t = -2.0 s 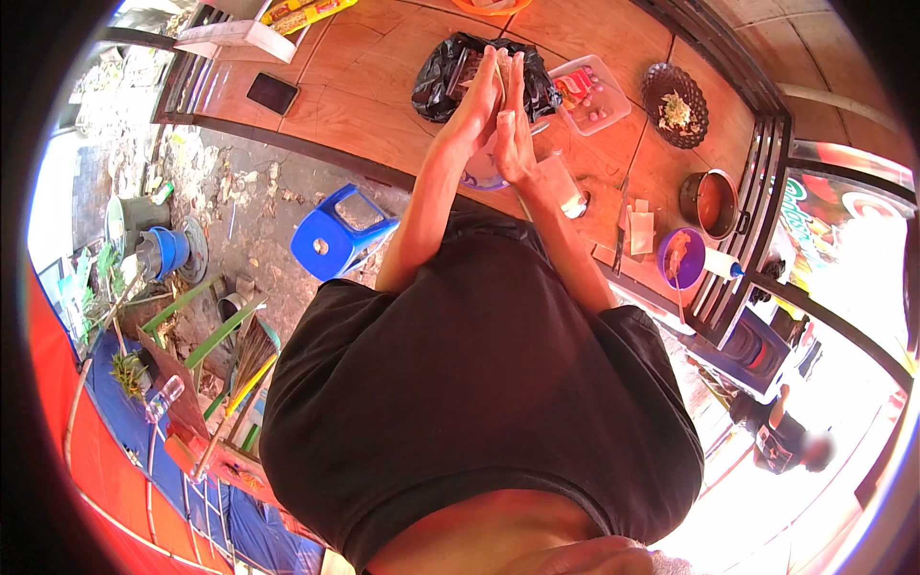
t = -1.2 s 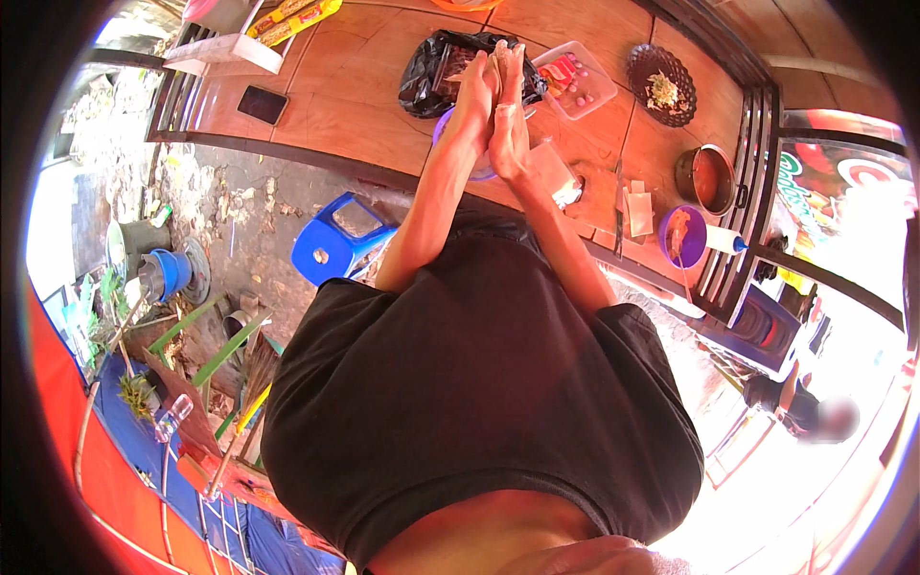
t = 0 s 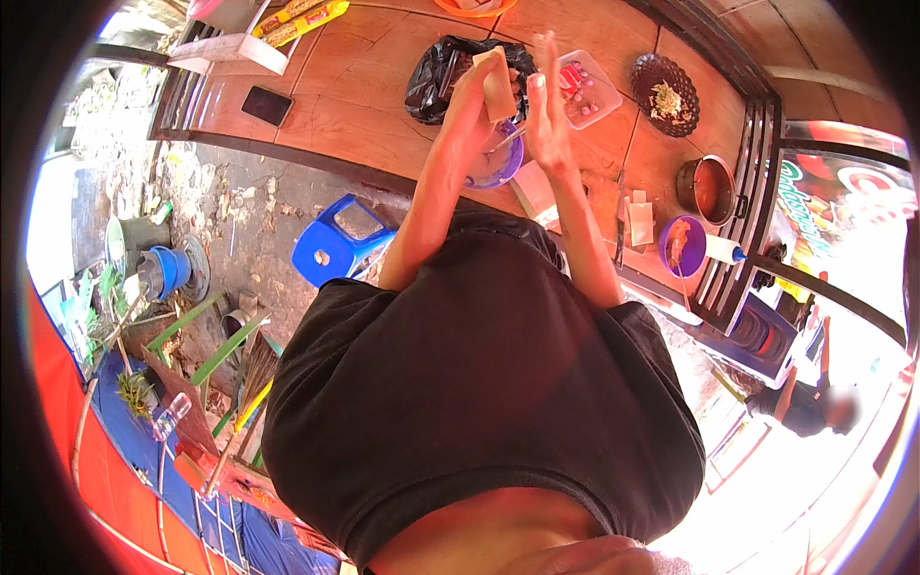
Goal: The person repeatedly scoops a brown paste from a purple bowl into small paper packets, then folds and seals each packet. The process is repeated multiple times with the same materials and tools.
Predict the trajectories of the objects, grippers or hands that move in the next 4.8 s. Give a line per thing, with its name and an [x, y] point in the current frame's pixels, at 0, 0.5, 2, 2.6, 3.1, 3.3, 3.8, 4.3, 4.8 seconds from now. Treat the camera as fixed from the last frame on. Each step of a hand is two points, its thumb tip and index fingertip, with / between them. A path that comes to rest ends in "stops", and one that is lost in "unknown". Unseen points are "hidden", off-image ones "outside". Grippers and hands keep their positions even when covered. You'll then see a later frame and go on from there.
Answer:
folded tan wrapper packet: [497, 85] [453, 83] [480, 95] [484, 94] [482, 92] [480, 92] [478, 92] [483, 95] [461, 87]
metal spoon: [506, 139] [506, 139] [540, 92] [545, 67] [544, 93] [542, 106] [563, 104] [560, 94] [516, 154]
left hand: [492, 58]/[503, 61] [436, 59]/[449, 60] [474, 64]/[488, 67] [479, 64]/[497, 69] [474, 62]/[489, 65] [466, 61]/[483, 63] [476, 63]/[485, 65] [469, 67]/[488, 67] [454, 72]/[462, 66]
right hand: [522, 83]/[551, 42] [524, 132]/[519, 131] [604, 88]/[587, 87] [597, 65]/[581, 67] [575, 91]/[569, 86] [568, 106]/[566, 98] [605, 104]/[593, 100] [618, 94]/[598, 91] [544, 142]/[535, 137]

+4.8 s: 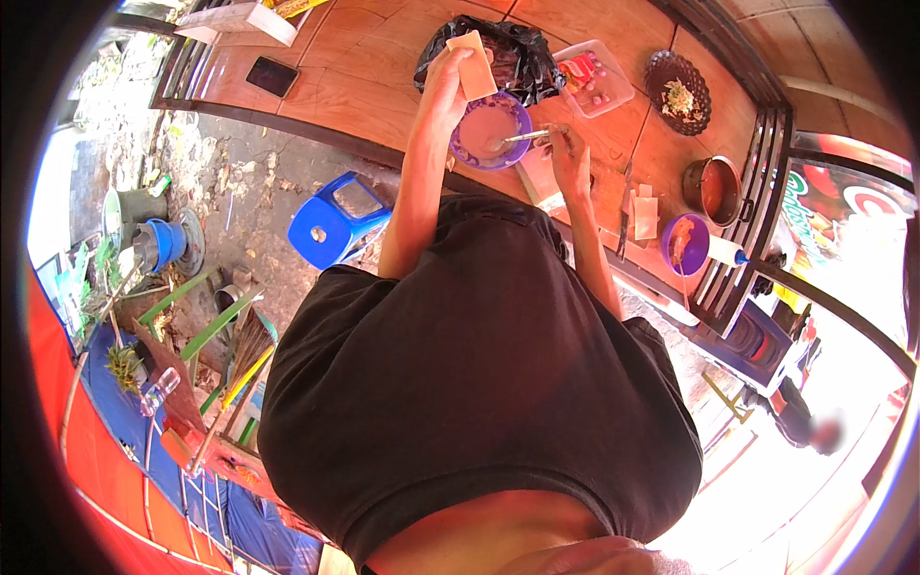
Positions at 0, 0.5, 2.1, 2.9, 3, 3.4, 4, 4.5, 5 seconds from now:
folded tan wrapper packet: [473, 66] [501, 70] [506, 71] [520, 91] [519, 91] [521, 90] [518, 92] [518, 98] [518, 102]
left hand: [466, 50]/[475, 45] [499, 54]/[504, 49] [505, 56]/[509, 46] [530, 82]/[536, 71] [531, 84]/[538, 72] [529, 84]/[541, 72] [520, 73]/[537, 77] [528, 87]/[541, 83] [530, 86]/[540, 86]
right hand: [553, 128]/[544, 122] [529, 99]/[528, 98] [524, 101]/[527, 95] [544, 80]/[541, 78] [545, 81]/[542, 78] [547, 76]/[542, 77] [547, 85]/[541, 78] [550, 91]/[549, 86] [550, 91]/[550, 86]

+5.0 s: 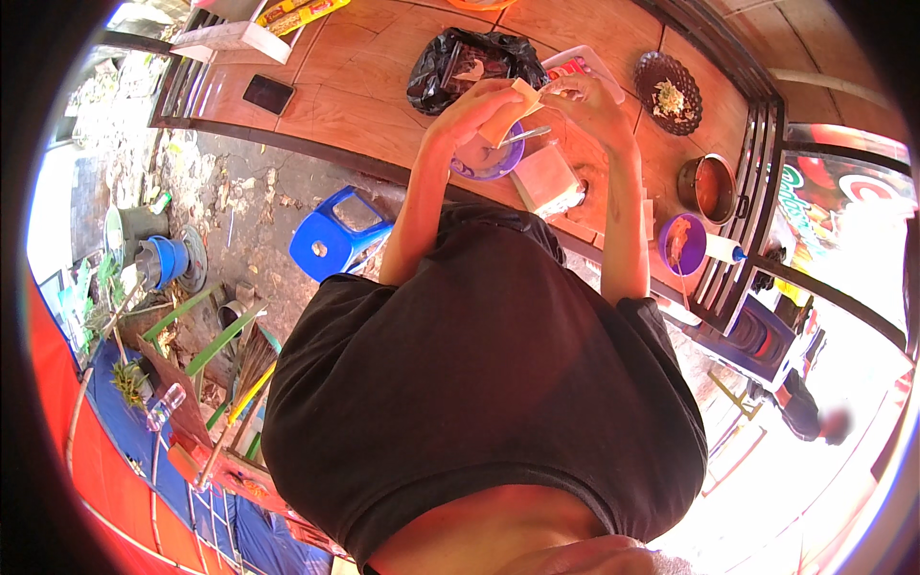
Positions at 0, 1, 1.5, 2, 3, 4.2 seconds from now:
folded tan wrapper packet: [509, 112] [508, 112] [506, 107] [498, 108] [464, 140] [420, 126]
left hand: [520, 95]/[530, 95] [526, 100]/[529, 98] [522, 94]/[527, 94] [508, 92]/[510, 88] [456, 143]/[446, 127] [422, 128]/[412, 119]
right hand: [540, 99]/[540, 95] [536, 94]/[541, 89] [536, 90]/[540, 86] [514, 104]/[518, 104] [507, 135]/[504, 132] [569, 136]/[556, 132]

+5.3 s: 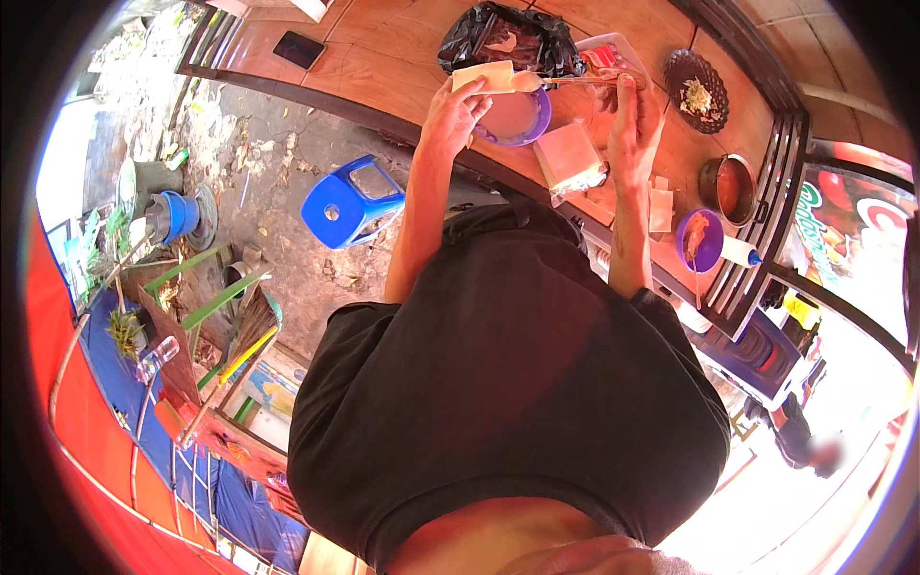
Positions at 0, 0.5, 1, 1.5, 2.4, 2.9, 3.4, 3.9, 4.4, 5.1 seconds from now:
folded tan wrapper packet: [483, 78] [480, 70] [471, 68] [475, 62] [467, 67] [478, 67] [478, 66] [483, 66] [484, 67] [473, 63]
metal spoon: [572, 81] [576, 71] [547, 115] [536, 102] [562, 82] [564, 63] [567, 67] [568, 61] [572, 52] [554, 100]
left hand: [479, 81]/[473, 72] [477, 71]/[470, 64] [466, 70]/[459, 61] [467, 65]/[465, 54] [464, 68]/[456, 61] [474, 68]/[466, 61] [474, 68]/[468, 58] [479, 70]/[474, 58] [479, 71]/[476, 61] [471, 63]/[461, 54]
right hand: [629, 79]/[606, 75] [634, 74]/[613, 73] [571, 108]/[568, 103] [544, 88]/[548, 69] [592, 79]/[581, 76] [607, 62]/[589, 57] [613, 65]/[595, 61] [610, 60]/[593, 56] [619, 60]/[602, 53] [585, 91]/[573, 92]

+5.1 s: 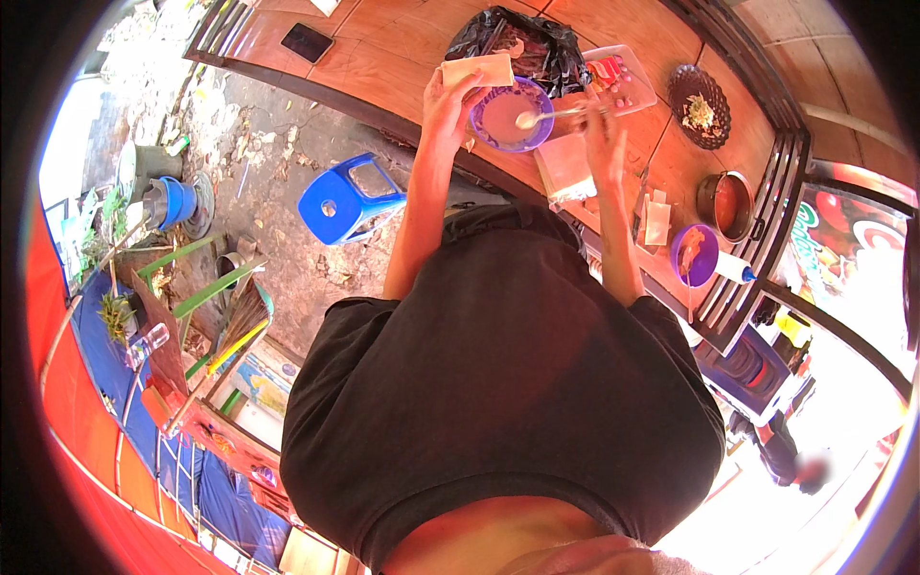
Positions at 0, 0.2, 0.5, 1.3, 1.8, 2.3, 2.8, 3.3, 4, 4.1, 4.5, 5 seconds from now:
folded tan wrapper packet: [479, 72] [478, 73] [492, 78] [506, 75] [502, 74] [496, 69] [511, 76] [496, 64] [494, 66] [498, 66] [501, 71] [504, 73]
metal spoon: [558, 114] [546, 129] [543, 112] stops
left hand: [477, 72]/[468, 62] [476, 74]/[466, 64] [492, 81]/[483, 68] [512, 76]/[499, 65] [504, 74]/[494, 63] [501, 69]/[489, 61] [514, 77]/[501, 67] [489, 67]/[487, 55] [487, 70]/[484, 58] [490, 71]/[487, 58] [499, 72]/[491, 61] [501, 73]/[491, 61]
right hand: [589, 106]/[577, 106] [567, 120]/[573, 114] [540, 101]/[546, 93] [534, 93]/[546, 73] [539, 92]/[554, 65] [516, 100]/[541, 73] [523, 98]/[524, 69] [503, 122]/[538, 67] [532, 95]/[544, 74] [535, 89]/[545, 74] [536, 86]/[541, 85] [541, 93]/[546, 88]

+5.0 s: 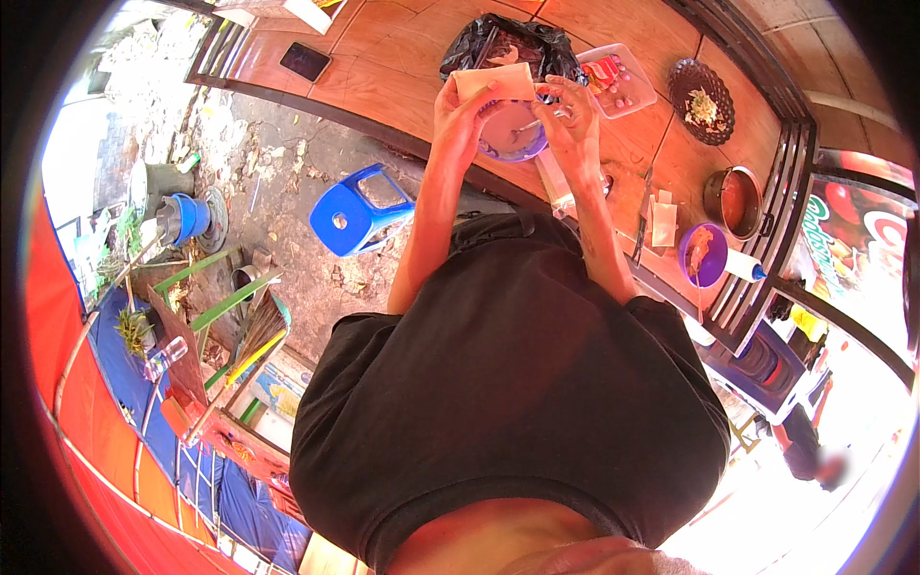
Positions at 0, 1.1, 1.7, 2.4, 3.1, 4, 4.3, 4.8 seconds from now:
folded tan wrapper packet: [496, 83] [510, 100] [503, 105] [495, 100] [506, 108] [514, 128] stops
left hand: [493, 84]/[483, 73] [511, 99]/[514, 85] [500, 96]/[506, 85] [489, 90]/[498, 82] [505, 94]/[505, 82] [510, 99]/[510, 95] [515, 96]/[512, 91] [521, 100]/[519, 91]
right hand: [534, 102]/[539, 95] [509, 117]/[517, 69] [523, 137]/[522, 84] [537, 139]/[528, 87] [533, 90]/[528, 81] [539, 105]/[530, 99] stops

